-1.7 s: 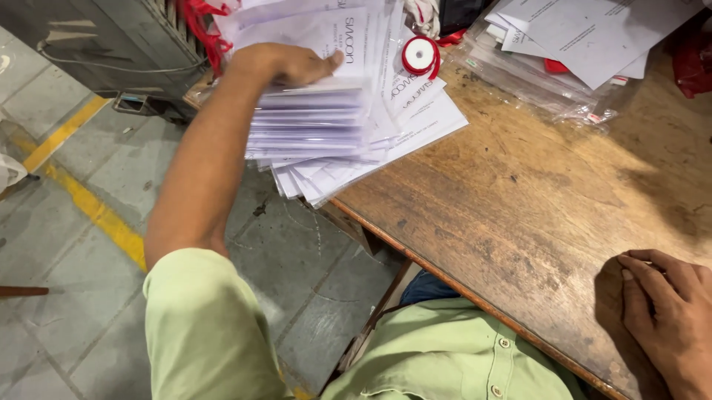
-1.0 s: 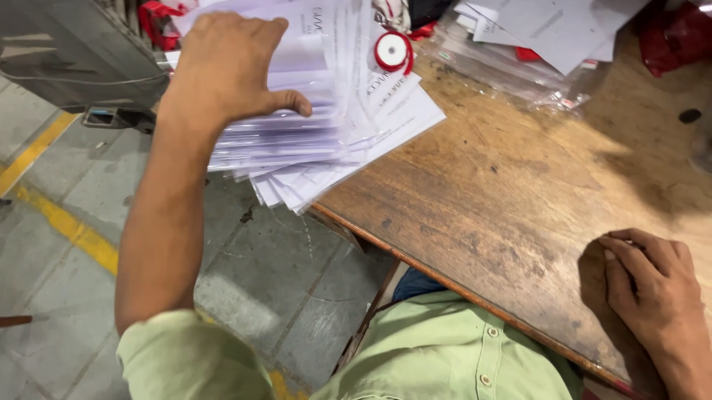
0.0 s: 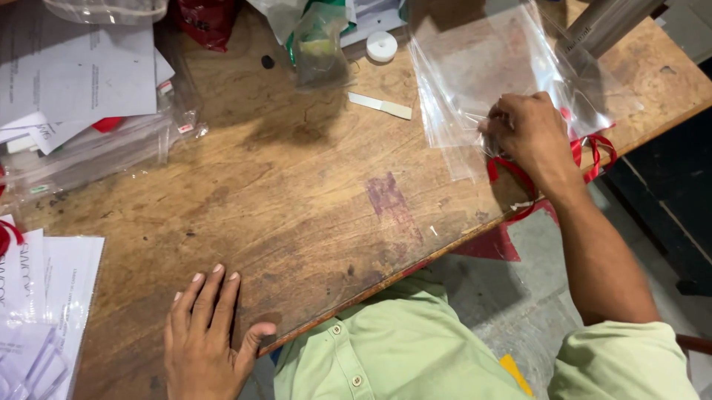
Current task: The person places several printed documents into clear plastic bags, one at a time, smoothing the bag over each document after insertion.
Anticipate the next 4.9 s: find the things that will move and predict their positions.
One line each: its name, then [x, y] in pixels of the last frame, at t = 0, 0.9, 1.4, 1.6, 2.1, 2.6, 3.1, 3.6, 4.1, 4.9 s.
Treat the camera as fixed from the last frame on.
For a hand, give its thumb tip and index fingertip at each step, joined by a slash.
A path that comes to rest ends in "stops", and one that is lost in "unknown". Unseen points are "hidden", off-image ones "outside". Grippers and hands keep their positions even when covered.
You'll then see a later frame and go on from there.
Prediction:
clear plastic bag with red ribbon loop: [495, 78] [405, 181] [281, 223] [245, 227] [199, 220] [220, 220] [207, 228] [206, 221] [196, 207] [165, 218]
left hand: [273, 327]/[235, 277] [321, 325]/[245, 260] [161, 261]/[158, 225] [51, 240]/[38, 203] [231, 256]/[227, 216] [254, 257]/[234, 215] [254, 258]/[234, 219] [254, 259]/[233, 218] [238, 249]/[231, 218] [117, 256]/[83, 230]
right hand: [481, 129]/[497, 120] [380, 147]/[372, 111] [346, 232]/[316, 188] [316, 237]/[287, 199] [315, 202]/[299, 198] [334, 327]/[317, 324] [298, 308]/[272, 307] [279, 309]/[259, 283] [292, 222]/[277, 178] [275, 251]/[254, 245]

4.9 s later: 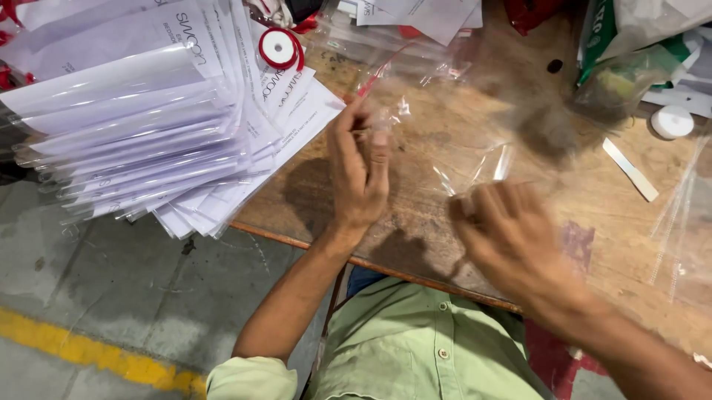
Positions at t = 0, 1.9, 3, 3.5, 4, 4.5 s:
clear plastic bag with red ribbon loop: [456, 139] [457, 169] [454, 180] [443, 161] [446, 168] [443, 163]
white printed Swoon instruction sheet: hidden hidden [534, 171] [563, 225] [591, 278] [617, 325]
left hand: [388, 139]/[371, 103] [426, 179]/[417, 138] [491, 236]/[513, 194] [490, 246]/[472, 227] [483, 222]/[466, 223] [488, 240]/[473, 223]
right hand: [473, 223]/[462, 205] outside/[475, 8] [607, 225]/[695, 170] unknown

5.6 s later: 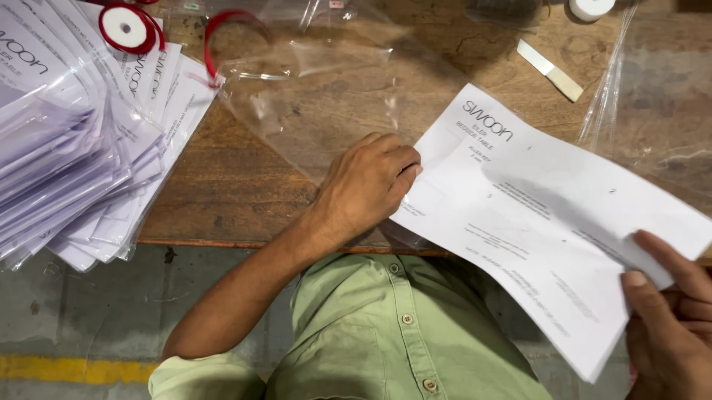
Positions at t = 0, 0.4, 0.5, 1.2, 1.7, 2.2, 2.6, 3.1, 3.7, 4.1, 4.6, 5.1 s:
clear plastic bag with red ribbon loop: [350, 117] [349, 125] [348, 128] [358, 120] [356, 123] [351, 119] [351, 118] [346, 128] [353, 125] [352, 117] [369, 123] [379, 126]
white printed Swoon instruction sheet: [545, 222] [519, 211] [508, 206] [506, 208] [456, 186] [456, 196] [443, 185] [397, 149] [354, 122] [345, 110] [359, 121] [371, 121]
left hand: [417, 173]/[411, 166] [422, 178]/[423, 165] [424, 181]/[426, 168] [424, 193]/[424, 182] [422, 193]/[421, 183] [421, 191]/[427, 178] [423, 193]/[429, 183] [425, 193]/[438, 172] [420, 191]/[436, 170] [425, 195]/[441, 171] [260, 92]/[240, 58] [244, 74]/[246, 74]
right hand: [632, 276]/[639, 243] [590, 267]/[591, 236] [582, 259]/[582, 227] [577, 255]/[573, 226] [536, 242]/[538, 212] [442, 228]/[435, 183] [394, 196]/[375, 147] [344, 175]/[321, 124] [301, 136]/[281, 92] [290, 121]/[272, 82] [297, 135]/[289, 88] [311, 134]/[302, 88]

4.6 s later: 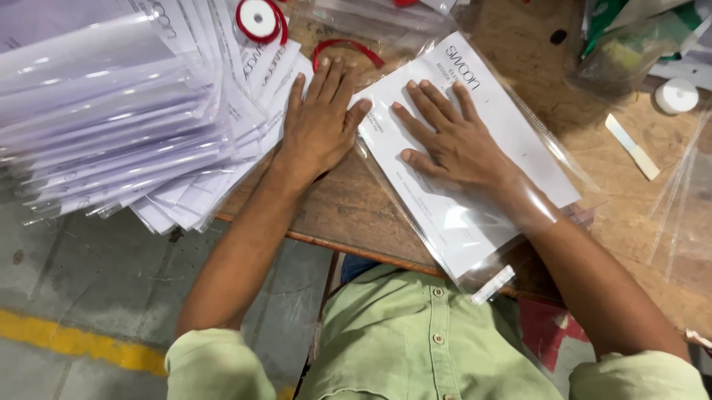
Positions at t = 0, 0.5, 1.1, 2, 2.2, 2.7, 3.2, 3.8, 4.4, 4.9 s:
clear plastic bag with red ribbon loop: [467, 156] [474, 160] [474, 159] [481, 166] [481, 165] [486, 157] [488, 154] [497, 158] stops
white printed Swoon instruction sheet: [462, 152] [472, 154] [472, 155] [478, 160] [475, 159] [471, 144] [477, 138] stops
left hand: [366, 102]/[351, 64] [352, 81]/[349, 80] [337, 69]/[335, 82] [538, 365]/[558, 304] [534, 358]/[560, 292] [543, 370]/[563, 290] [544, 365]/[570, 290] [544, 360]/[564, 296] [545, 361]/[561, 297] [549, 370]/[575, 294]
right hand: [399, 152]/[394, 104] [413, 154]/[406, 107] [415, 156]/[407, 111] [417, 164]/[407, 114] [417, 163]/[406, 112] [413, 147]/[403, 101] [417, 145]/[406, 97] [414, 141]/[401, 94] [413, 141]/[400, 93] [437, 158]/[428, 106]

